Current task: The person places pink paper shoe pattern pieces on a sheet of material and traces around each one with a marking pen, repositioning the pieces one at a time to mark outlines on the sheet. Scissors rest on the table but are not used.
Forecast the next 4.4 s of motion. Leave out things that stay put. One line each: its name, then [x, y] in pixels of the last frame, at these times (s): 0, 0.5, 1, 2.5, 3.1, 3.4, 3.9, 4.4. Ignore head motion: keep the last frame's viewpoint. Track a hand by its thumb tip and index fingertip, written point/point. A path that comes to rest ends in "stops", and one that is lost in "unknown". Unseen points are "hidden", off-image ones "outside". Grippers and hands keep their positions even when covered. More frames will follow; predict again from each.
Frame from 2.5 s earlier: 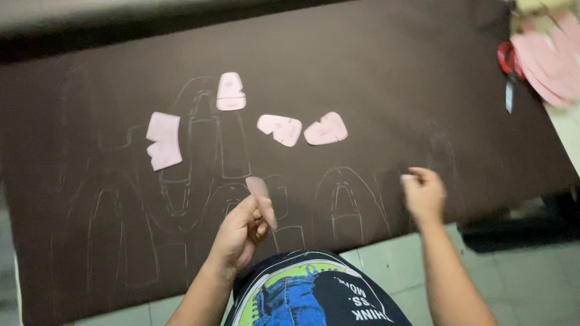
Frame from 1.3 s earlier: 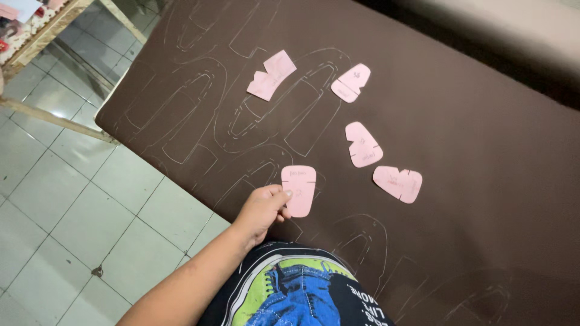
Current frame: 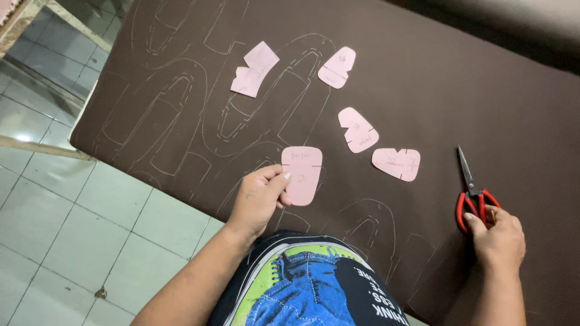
pink paper pattern piece: [302, 175] [304, 170] [313, 165] [323, 180] [322, 179] [320, 181] [328, 187] [336, 191]
red-handled scissors: [473, 192] [472, 183] [370, 209] [351, 210] [349, 211] [348, 212] [355, 206] [355, 205]
left hand: [288, 176]/[298, 174] [280, 171]/[294, 170] [306, 179]/[296, 144] [315, 180]/[318, 166] [314, 178]/[317, 165] [313, 172]/[317, 166] [319, 180]/[317, 171] [329, 189]/[336, 176]
right hand: [468, 215]/[489, 210] [455, 210]/[457, 202] [371, 242]/[358, 216] [354, 243]/[346, 224] [352, 244]/[346, 228] [350, 244]/[342, 227] [370, 232]/[341, 228] [356, 230]/[341, 219]

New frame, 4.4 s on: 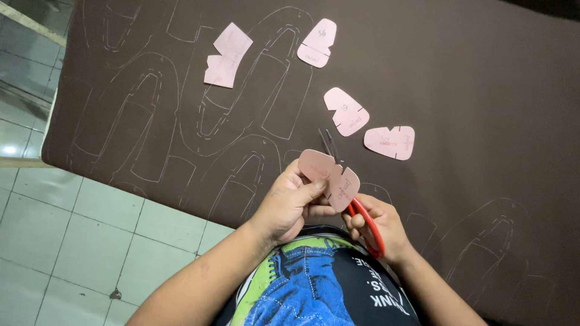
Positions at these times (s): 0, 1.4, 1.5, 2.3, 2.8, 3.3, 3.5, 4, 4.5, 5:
pink paper pattern piece: [330, 179] [322, 186] [317, 178] [307, 173] stops
red-handled scissors: [350, 195] [480, 167] stops
thin gold marking pen: hidden [355, 186] [350, 179] [334, 185] [333, 186] [333, 186] [341, 183] [339, 184] [330, 186] [330, 188]
left hand: [322, 178]/[328, 163] [284, 196]/[291, 184] [285, 188]/[287, 169] [293, 192]/[293, 159] [290, 190]/[295, 161] [294, 197]/[297, 166] [294, 198]/[301, 171] stops
right hand: [354, 217]/[338, 205] [332, 186]/[337, 176] [328, 178]/[334, 169] [318, 191]/[327, 168] [315, 191]/[325, 172] [315, 191]/[325, 172] [337, 183]/[334, 178] [337, 184]/[336, 179] [324, 186]/[325, 180] [325, 186]/[327, 183]

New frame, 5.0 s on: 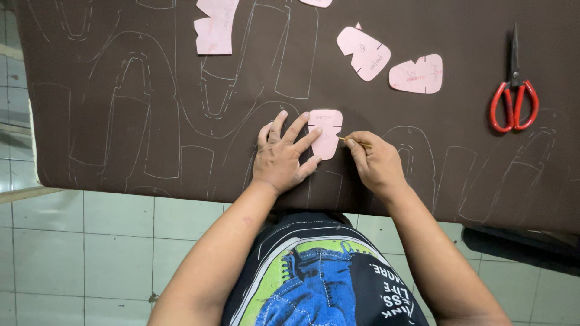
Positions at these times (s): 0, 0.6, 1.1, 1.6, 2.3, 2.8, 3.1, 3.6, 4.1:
pink paper pattern piece: [325, 133] [324, 132] [367, 131] [369, 151] [357, 134] [352, 136] stops
thin gold marking pen: [355, 142] [347, 110] [398, 113] [394, 125] [391, 114] [388, 116] [386, 119] [380, 124] [380, 125]
left hand: [318, 160]/[319, 132] [315, 160]/[303, 118] [315, 158]/[298, 116] [319, 159]/[315, 130] [335, 162]/[329, 140] [338, 162]/[323, 141] stops
right hand: [350, 141]/[349, 138] [344, 121]/[341, 105] [380, 128]/[389, 125] [378, 136]/[382, 142] [374, 127]/[375, 124] [369, 128]/[376, 125] [369, 127]/[375, 123] [366, 143]/[369, 115] [365, 144]/[370, 117]

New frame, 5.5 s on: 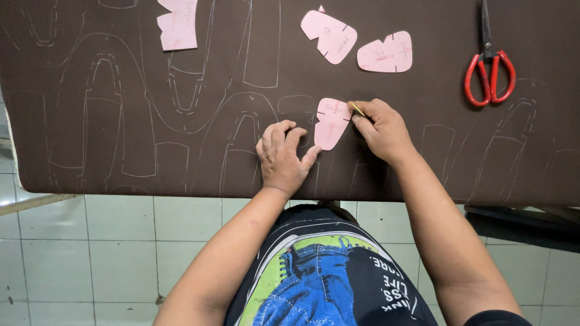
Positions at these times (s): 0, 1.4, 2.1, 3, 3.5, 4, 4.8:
thin gold marking pen: [358, 110] [323, 122] [333, 116] [334, 114] [331, 114] [336, 112] [330, 97]
left hand: [319, 150]/[304, 133] [335, 168]/[335, 157] [336, 152]/[330, 123] [336, 155]/[332, 131] [335, 158]/[333, 136] [336, 155]/[335, 136] [332, 147]/[336, 138]
right hand: [357, 119]/[351, 106] [314, 131]/[317, 128] [328, 119]/[327, 116] [328, 116]/[328, 114] [325, 114]/[325, 111] [332, 112]/[332, 110] [323, 99]/[325, 98]

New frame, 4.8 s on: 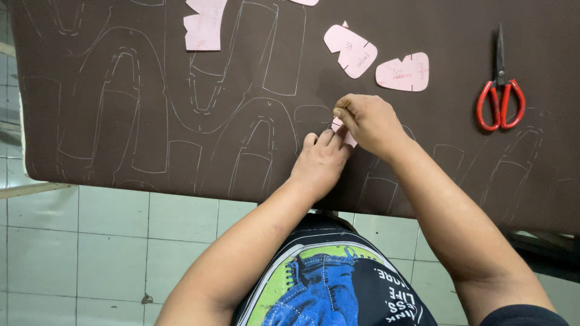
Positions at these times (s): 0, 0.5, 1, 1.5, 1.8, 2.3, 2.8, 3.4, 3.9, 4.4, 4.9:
pink paper pattern piece: [344, 131] [348, 131] [347, 133] [347, 134] [347, 135] [348, 135] [347, 136] [349, 131] [346, 135] [431, 172] [415, 173]
thin gold marking pen: [343, 110] [363, 111] [376, 133] [373, 135] [374, 137] [359, 163] [350, 167] [334, 149] [369, 125] [456, 158] [445, 156]
left hand: [340, 158]/[345, 150] [340, 153]/[345, 144] [333, 152]/[351, 139] [333, 152]/[349, 141] [332, 149]/[349, 140] [336, 143]/[343, 143] [334, 140]/[343, 140] [337, 139]/[340, 131] [325, 158]/[332, 144] [306, 180]/[306, 160] [301, 160]/[293, 135]
right hand: [337, 111]/[339, 110] [361, 112]/[361, 109] [373, 133]/[375, 130] [368, 136]/[370, 131] [372, 139]/[374, 136] [353, 164]/[355, 160] [341, 169]/[344, 166] [331, 151]/[333, 147] [353, 139]/[366, 122] [442, 159]/[446, 148] [394, 187]/[413, 149]

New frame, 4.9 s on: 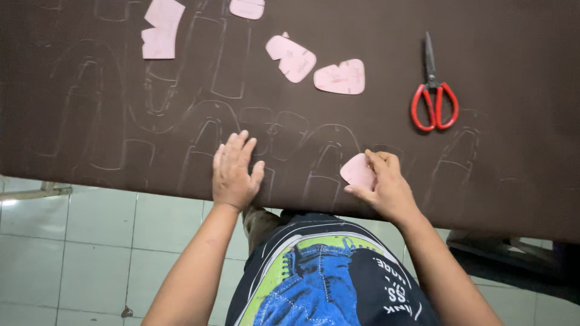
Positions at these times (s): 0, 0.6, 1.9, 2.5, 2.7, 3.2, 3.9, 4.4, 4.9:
pink paper pattern piece: [360, 173] [368, 165] [372, 156] [372, 156] [372, 156] [372, 156] [406, 175] [401, 174] [392, 176]
red-handled scissors: [432, 83] [432, 83] [432, 83] [432, 83] [432, 83] [432, 83] [432, 83] [432, 83] [425, 74]
thin gold marking pen: [400, 160] [389, 158] [323, 135] [288, 127] [288, 128] [305, 128] hidden hidden hidden
left hand: [261, 164]/[252, 139] [261, 163]/[249, 143] [273, 167]/[261, 145] [274, 167]/[262, 144] [274, 168]/[262, 145] [273, 167]/[261, 145] [255, 164]/[244, 143] [345, 169]/[342, 144] [335, 170]/[328, 147]
right hand: [350, 190]/[368, 153] [372, 164]/[381, 159] [314, 137]/[315, 133] [278, 127]/[279, 124] [279, 128]/[280, 124] [308, 122]/[303, 122] [391, 171]/[413, 149] [406, 169]/[419, 147] [417, 102]/[430, 91]

